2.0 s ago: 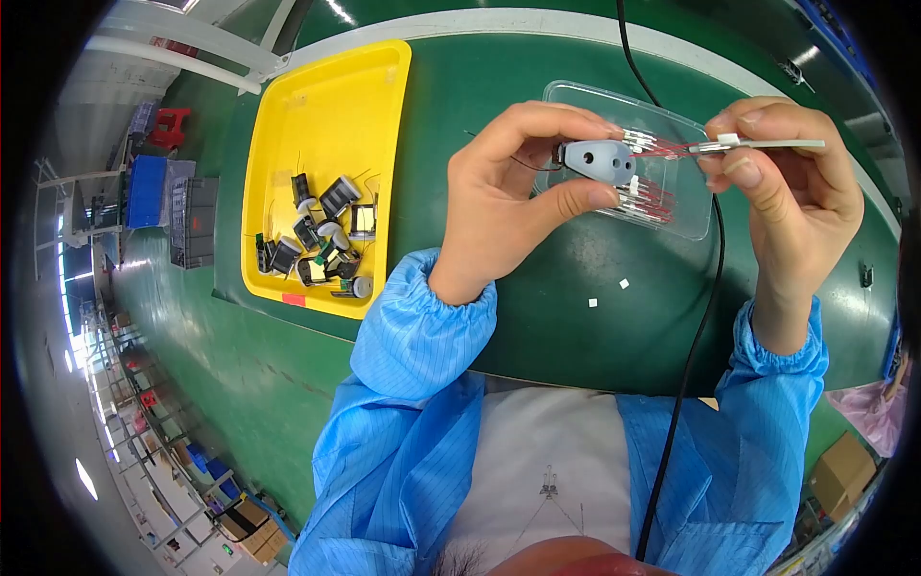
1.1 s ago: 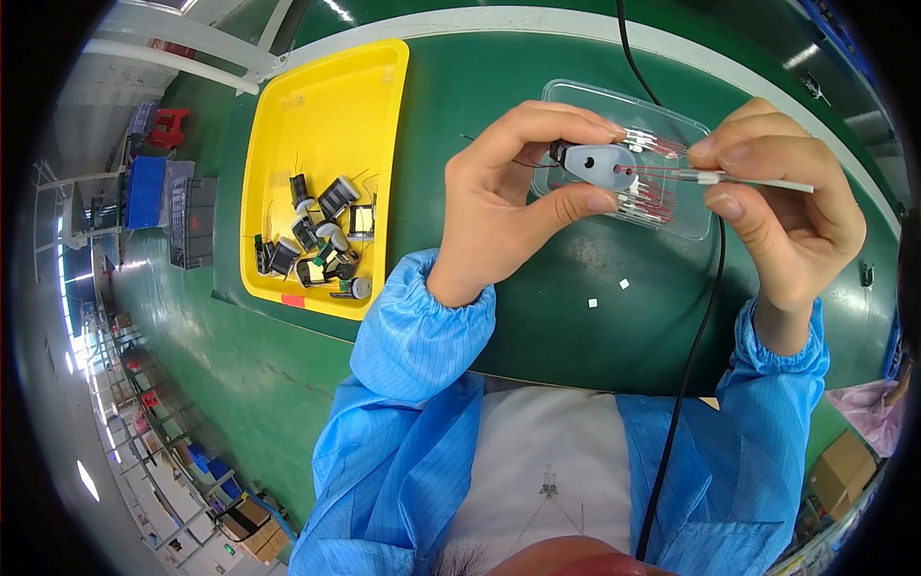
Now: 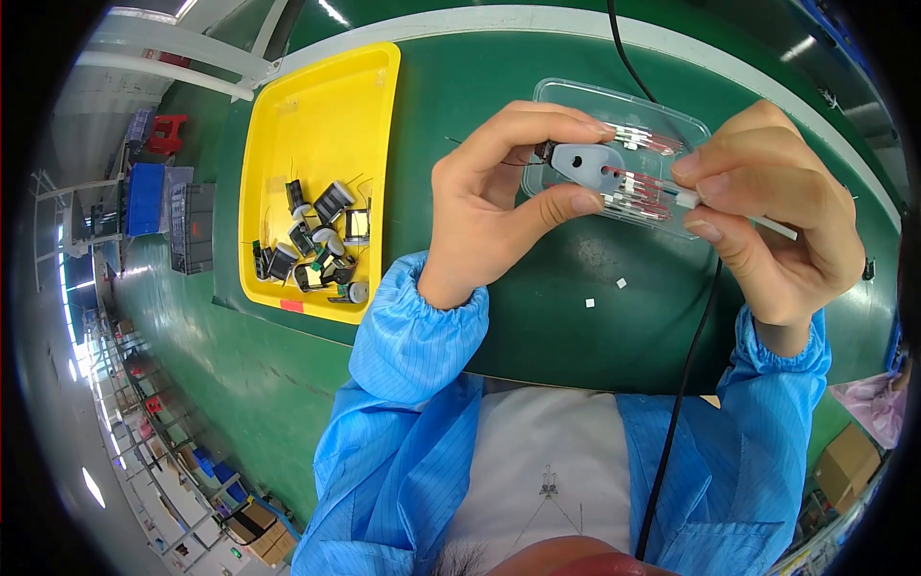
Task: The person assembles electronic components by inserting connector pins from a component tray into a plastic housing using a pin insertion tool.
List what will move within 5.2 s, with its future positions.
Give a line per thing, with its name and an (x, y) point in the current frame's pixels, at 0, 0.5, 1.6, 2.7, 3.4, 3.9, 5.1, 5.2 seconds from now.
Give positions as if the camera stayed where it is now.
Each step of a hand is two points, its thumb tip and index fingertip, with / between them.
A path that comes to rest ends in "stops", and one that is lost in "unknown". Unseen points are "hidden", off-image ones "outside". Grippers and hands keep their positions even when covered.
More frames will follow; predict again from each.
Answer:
grey-capped black electronic module: (584, 166) (586, 164) hidden (592, 198) (590, 181) (572, 174) (578, 178) (576, 170)
white strip with red wires: (699, 203) (692, 205) (672, 233) (702, 211) (665, 188) (652, 184) (661, 181) (656, 158)
right hand: (687, 231)/(718, 188) (681, 234)/(712, 192) (666, 252)/(694, 226) (688, 241)/(712, 191) (644, 216)/(650, 177) (634, 199)/(642, 170) (626, 190)/(634, 182) (622, 183)/(626, 170)

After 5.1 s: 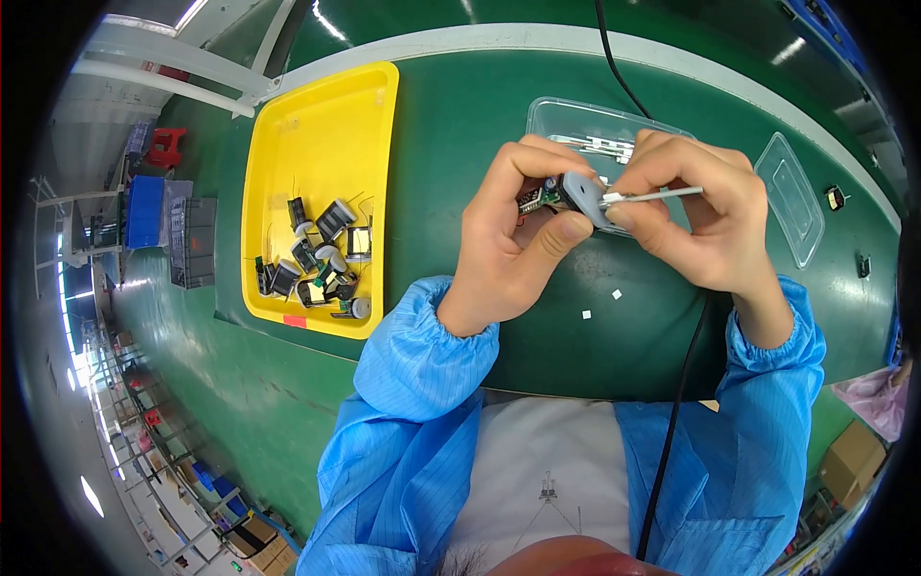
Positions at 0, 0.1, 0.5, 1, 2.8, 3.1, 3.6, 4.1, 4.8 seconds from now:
grey-capped black electronic module: (570, 196) (567, 188) (569, 188) (565, 198) (559, 165) (574, 184) (562, 181) (729, 36) (721, 51)
white strip with red wires: (649, 196) (644, 173) (635, 158) (636, 176) (621, 129) (638, 150) (631, 139) (785, 44) (762, 50)
grey-capped black electronic module: (335, 219) (335, 219) (335, 219) (335, 219) (335, 219) (335, 219) (335, 219) (335, 219) (328, 176)
left hand: (600, 232)/(578, 171) (598, 225)/(575, 167) (607, 215)/(563, 164) (609, 225)/(561, 173) (579, 186)/(555, 141) (605, 205)/(564, 161) (594, 197)/(562, 153) (360, 175)/(344, 158) (358, 187)/(325, 150)
right hand: (616, 205)/(624, 197) (612, 199)/(615, 187) (606, 180)/(609, 170) (603, 196)/(608, 180) (594, 184)/(593, 142) (608, 173)/(609, 156) (603, 181)/(591, 137) (757, 39)/(736, 27) (731, 30)/(730, 38)

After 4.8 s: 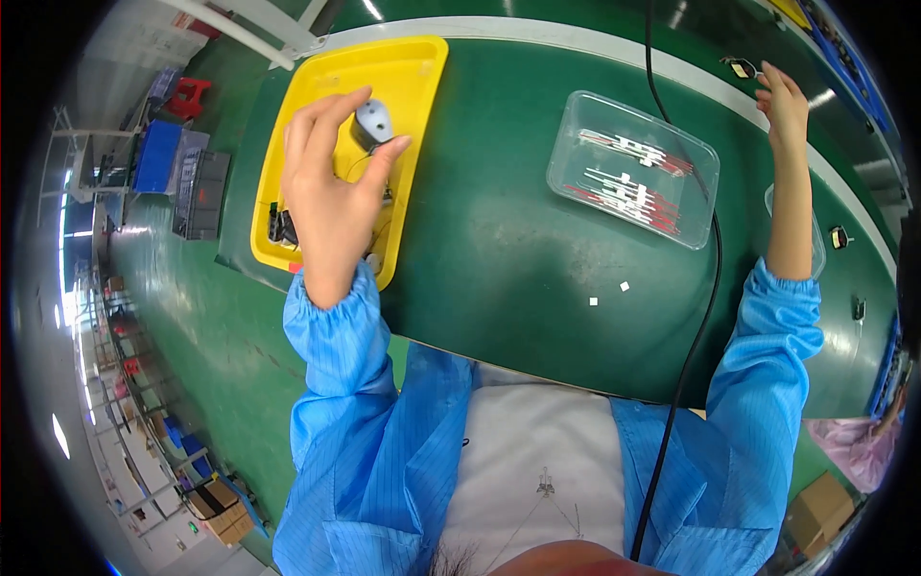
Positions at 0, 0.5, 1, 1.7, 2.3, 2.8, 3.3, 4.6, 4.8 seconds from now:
grey-capped black electronic module: (371, 125) (572, 177) (550, 194) (545, 184) (552, 181) (564, 178) (565, 196) stops
white strip with red wires: hidden hidden (628, 158) (702, 150) (676, 146) (677, 150) (673, 177) (661, 212) (662, 211)
left hand: (396, 142)/(372, 101) (596, 225)/(592, 145) (589, 234)/(564, 171) (578, 198)/(580, 150) (569, 187)/(571, 142) (561, 192)/(570, 155) (589, 240)/(579, 171) (588, 248)/(579, 177) (588, 248)/(579, 177)
right hand: (759, 63)/(756, 72) (632, 175)/(634, 173) (650, 169)/(657, 165) (691, 166)/(669, 130) (668, 160)/(664, 132) (674, 161)/(665, 137) (664, 195)/(669, 162) (647, 229)/(658, 193) (650, 227)/(659, 190)

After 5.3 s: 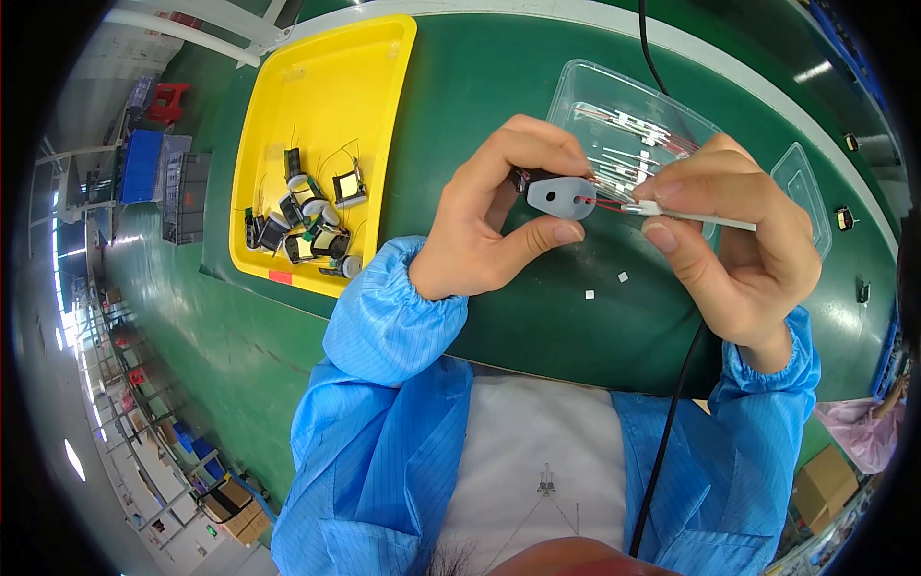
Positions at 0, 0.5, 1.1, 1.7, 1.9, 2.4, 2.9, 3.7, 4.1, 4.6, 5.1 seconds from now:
grey-capped black electronic module: (557, 196) (561, 195) (558, 193) (567, 222) (574, 227) (579, 251) (557, 194) (563, 171) (565, 189) (565, 174) (560, 160)
white strip with red wires: (672, 213) (674, 215) (640, 192) (642, 215) (648, 227) (651, 253) (636, 201) (634, 159) (636, 189) (632, 149) (622, 124)
left hand: (585, 247)/(573, 166) (584, 243)/(573, 162) (592, 240)/(575, 169) (595, 281)/(586, 204) (599, 294)/(593, 211) (592, 315)/(597, 233) (602, 246)/(571, 179) (594, 213)/(573, 165) (594, 223)/(578, 172) (594, 208)/(574, 168) (577, 189)/(573, 144)
right hand: (659, 228)/(672, 193) (657, 229)/(671, 194) (622, 201)/(623, 183) (612, 238)/(619, 211) (626, 254)/(633, 216) (625, 275)/(628, 245) (609, 209)/(616, 191) (610, 184)/(615, 168) (606, 196)/(614, 186) (604, 183)/(609, 169) (594, 189)/(603, 145)

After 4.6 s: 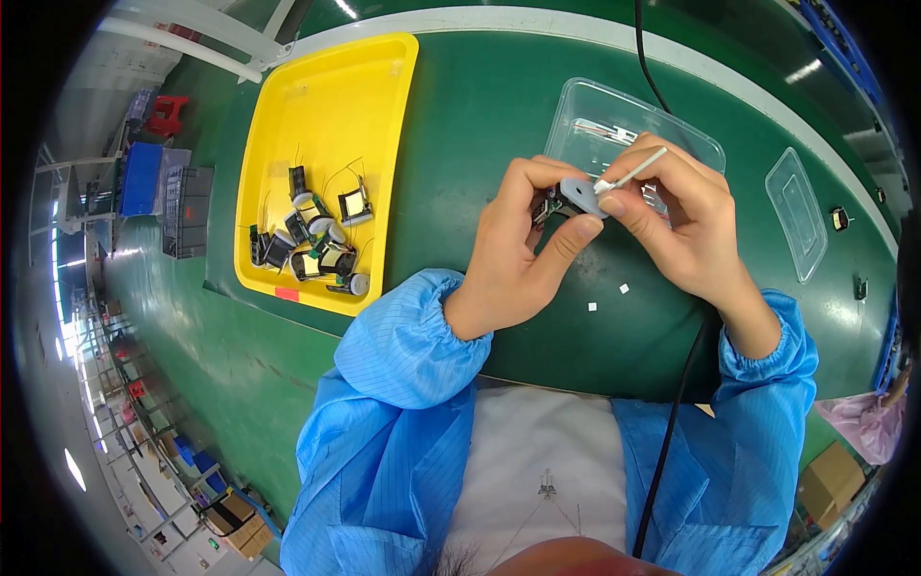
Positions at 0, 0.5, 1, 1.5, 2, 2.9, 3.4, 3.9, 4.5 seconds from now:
grey-capped black electronic module: (571, 199) (568, 188) (779, 53) (722, 40) (760, 64) stops
white strip with red wires: (632, 170) (622, 146) (832, 62) (805, 63) (777, 66) (777, 66) hidden hidden hidden
grey-capped black electronic module: (354, 204) (354, 204) (354, 204) (352, 201) (481, 133) (555, 187) (559, 178) (570, 195) (571, 210)
white strip with red wires: hidden hidden hidden hidden hidden (657, 133) (656, 141) (701, 160) (714, 208)
left hand: (595, 225)/(576, 187) (579, 207)/(574, 163) (391, 184)/(381, 149) (352, 203)/(341, 196) (476, 114)/(449, 126) (542, 189)/(569, 155) (548, 174)/(570, 153) (584, 232)/(579, 167) (586, 255)/(576, 186)
right hand: (605, 201)/(610, 187) (595, 206)/(603, 164) (788, 66)/(785, 52) (720, 27)/(726, 44) (654, 137)/(656, 131) (666, 161)/(668, 150) (664, 157)/(636, 142) (714, 171)/(683, 144) (694, 236)/(721, 183)

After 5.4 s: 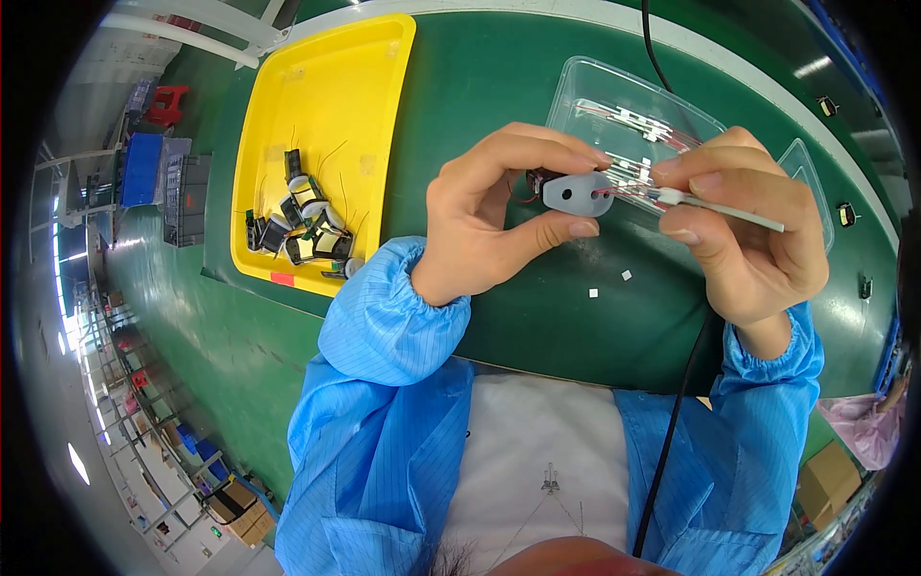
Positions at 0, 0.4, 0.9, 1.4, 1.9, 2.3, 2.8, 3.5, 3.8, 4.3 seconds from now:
white strip with red wires: (694, 203) (688, 213) (682, 220) (679, 223) (682, 222) (687, 205) (683, 204) (647, 195) (645, 178) (645, 184)
right hand: (666, 228)/(704, 181) (655, 237)/(702, 192) (650, 244)/(700, 200) (651, 244)/(699, 204) (653, 242)/(701, 203) (662, 223)/(695, 187) (659, 221)/(694, 185) (612, 210)/(634, 176) (617, 190)/(623, 163) (614, 197)/(614, 177)

